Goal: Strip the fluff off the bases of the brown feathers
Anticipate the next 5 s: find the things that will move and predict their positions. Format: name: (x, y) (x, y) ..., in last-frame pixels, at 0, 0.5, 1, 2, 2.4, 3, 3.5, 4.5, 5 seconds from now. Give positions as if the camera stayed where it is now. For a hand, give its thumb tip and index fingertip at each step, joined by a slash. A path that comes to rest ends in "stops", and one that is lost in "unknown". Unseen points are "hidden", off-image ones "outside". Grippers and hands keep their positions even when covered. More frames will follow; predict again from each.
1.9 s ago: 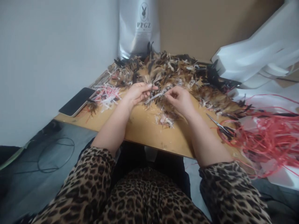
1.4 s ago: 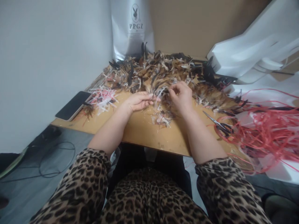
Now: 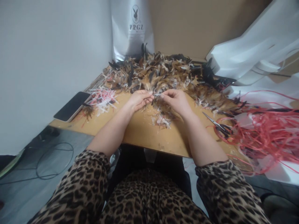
brown feather bundle with dark tip and white tie: (153, 87) (154, 87) (155, 89) (168, 95) (159, 88) (155, 97) (163, 88) (169, 97) (164, 93)
left hand: (152, 93)/(152, 95) (153, 93)/(152, 95) (155, 95)/(154, 98) (165, 108)/(161, 110) (158, 96)/(158, 99) (156, 105)/(156, 109) (160, 97)/(160, 100) (163, 107)/(163, 109) (160, 101)/(161, 102)
right hand: (161, 96)/(162, 99) (163, 94)/(164, 99) (164, 94)/(162, 96) (160, 101)/(163, 101) (159, 97)/(160, 99) (158, 101)/(157, 103) (161, 97)/(163, 99) (162, 101)/(164, 103) (159, 96)/(163, 99)

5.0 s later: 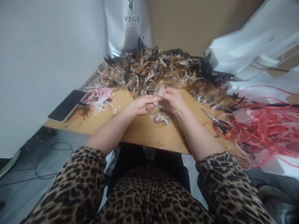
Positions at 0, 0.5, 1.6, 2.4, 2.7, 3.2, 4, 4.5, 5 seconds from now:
brown feather bundle with dark tip and white tie: (163, 90) (164, 89) (162, 87) (163, 90) (162, 90) (162, 91) (158, 92) stops
left hand: (159, 99)/(159, 100) (160, 102)/(158, 104) (156, 92)/(155, 94) (159, 99)/(159, 99) (157, 101)/(157, 99) (158, 101)/(156, 100) (155, 99)/(153, 98) (157, 102)/(156, 100) (153, 101)/(156, 100)
right hand: (158, 93)/(162, 96) (161, 91)/(163, 94) (160, 92)/(163, 94) (155, 97)/(159, 99) (154, 99)/(159, 101) (157, 93)/(160, 98) (155, 100)/(157, 102) (157, 98)/(155, 98) (157, 101)/(156, 103)

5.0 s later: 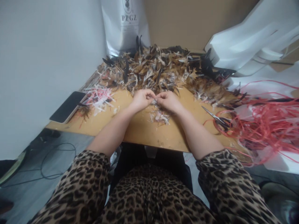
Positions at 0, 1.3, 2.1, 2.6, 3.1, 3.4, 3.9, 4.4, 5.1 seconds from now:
brown feather bundle with dark tip and white tie: (156, 92) (156, 92) (157, 90) (159, 87) (160, 86) (158, 85) (156, 85) stops
left hand: (152, 100)/(155, 99) (152, 99)/(151, 98) (156, 95)/(153, 97) (155, 95)/(153, 94) (158, 95)/(155, 94) (156, 92)/(154, 93) (156, 92)/(154, 91) (156, 92)/(153, 93) (157, 90)/(153, 90)
right hand: (156, 100)/(155, 102) (162, 100)/(160, 100) (162, 99)/(160, 98) (164, 86)/(166, 91) (157, 88)/(161, 93) (157, 88)/(160, 93) (157, 88)/(158, 91) (157, 92)/(158, 92) (156, 92)/(158, 92)

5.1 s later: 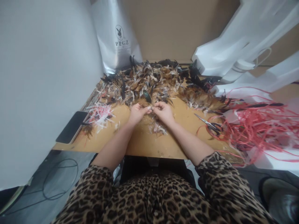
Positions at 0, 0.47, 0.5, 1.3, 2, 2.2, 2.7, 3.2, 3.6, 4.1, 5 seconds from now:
brown feather bundle with dark tip and white tie: (149, 103) (149, 103) (149, 102) (151, 101) (152, 100) (153, 100) (160, 95) (189, 95) (188, 95) (189, 92) hidden
left hand: (152, 108)/(149, 106) (153, 108)/(149, 107) (153, 108)/(149, 107) (152, 107)/(147, 106) (153, 111)/(150, 111) (153, 110)/(150, 111) (154, 109)/(152, 106) (154, 112)/(153, 110) (154, 113)/(154, 111) (153, 112)/(153, 111) (144, 104)/(144, 104)
right hand: (151, 108)/(153, 108) (152, 108)/(154, 108) (152, 108)/(154, 107) (151, 106)/(155, 108) (152, 105)/(154, 109) (152, 105)/(155, 108) (161, 99)/(163, 103) (185, 97)/(184, 101) (185, 98)/(184, 99) (181, 97)/(180, 95) (156, 104)/(155, 105)

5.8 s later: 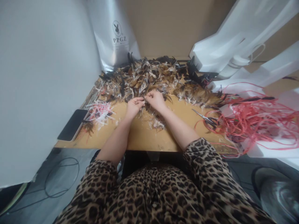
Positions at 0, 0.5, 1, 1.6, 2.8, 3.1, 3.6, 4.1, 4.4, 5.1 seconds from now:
brown feather bundle with white tie: (148, 100) (164, 94) (162, 93) (151, 99) (150, 98) (148, 99) (147, 98) (145, 99) (144, 99) (148, 100)
left hand: (145, 101)/(144, 100) (134, 95)/(133, 98) (131, 94)/(128, 91) (150, 106)/(150, 107) (148, 102)/(146, 102) (146, 101)/(144, 102) (146, 102)/(145, 102) (144, 100)/(143, 100) (143, 99)/(141, 99) (150, 103)/(147, 103)
right hand: (145, 98)/(146, 100) (169, 97)/(169, 95) (166, 93)/(164, 91) (155, 98)/(153, 97) (154, 102)/(155, 103) (155, 111)/(153, 110) (153, 102)/(153, 102) (148, 102)/(149, 103) (149, 104)/(149, 105) (150, 104)/(148, 104)

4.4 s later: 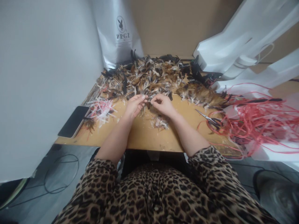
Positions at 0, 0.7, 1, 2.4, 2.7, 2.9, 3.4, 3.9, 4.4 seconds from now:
brown feather bundle with white tie: (148, 97) (152, 98) (151, 98) (152, 96) stops
left hand: (146, 97)/(144, 97) (153, 101)/(150, 101) (148, 98)/(146, 98) (153, 103)/(151, 102) (153, 103)/(151, 103) (152, 101)/(150, 102) (151, 100)/(149, 101) (152, 102)/(151, 103) (152, 103)/(151, 103)
right hand: (152, 102)/(152, 103) (153, 103)/(151, 103) (153, 98)/(155, 100) (151, 98)/(154, 101) (153, 99)/(155, 101) (166, 96)/(166, 98) (170, 103)/(167, 100) (163, 94)/(166, 96) (156, 98)/(156, 97)

